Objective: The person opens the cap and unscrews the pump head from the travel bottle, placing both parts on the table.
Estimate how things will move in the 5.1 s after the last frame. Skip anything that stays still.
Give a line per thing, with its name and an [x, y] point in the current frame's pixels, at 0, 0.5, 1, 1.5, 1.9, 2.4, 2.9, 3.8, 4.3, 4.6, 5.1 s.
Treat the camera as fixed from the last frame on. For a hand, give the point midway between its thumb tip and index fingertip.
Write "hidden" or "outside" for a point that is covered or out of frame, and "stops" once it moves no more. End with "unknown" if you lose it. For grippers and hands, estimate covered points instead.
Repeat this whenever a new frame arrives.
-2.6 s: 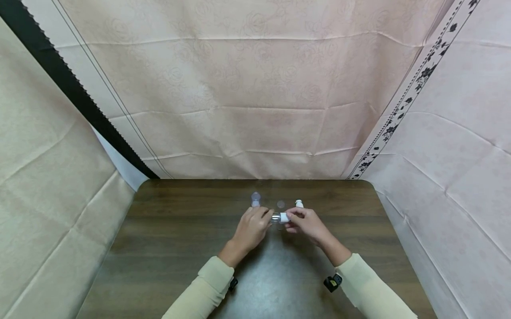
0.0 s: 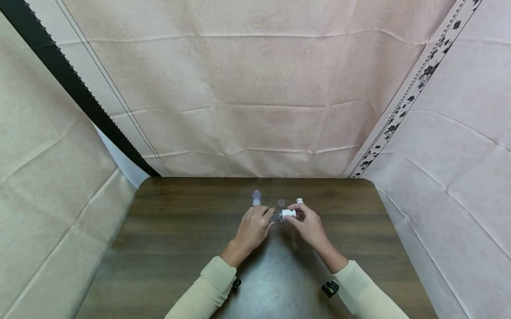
clear travel bottle: [272, 218] [272, 218] [272, 218] [268, 216] [267, 215] [266, 215] [266, 215] [265, 215] [264, 214] [262, 214] [259, 213]
white pump head: [288, 214] [288, 212] [288, 211] [296, 206] [297, 209] [300, 214] [301, 217] stops
left hand: [272, 216] [273, 216] [273, 216] [268, 216] [266, 215] [264, 216] [264, 216] [262, 216] [261, 214] stops
right hand: [285, 213] [283, 213] [283, 212] [293, 206] [295, 208] [298, 212] [299, 216] stops

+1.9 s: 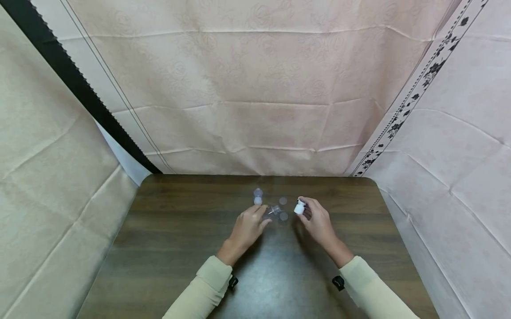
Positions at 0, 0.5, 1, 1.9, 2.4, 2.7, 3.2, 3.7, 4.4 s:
clear travel bottle: [269, 214] [268, 213] [268, 213] [266, 213] [266, 213] [264, 212] [261, 211] stops
white pump head: [299, 207] [301, 212] [303, 216] stops
right hand: [297, 207] [300, 211] [300, 215] stops

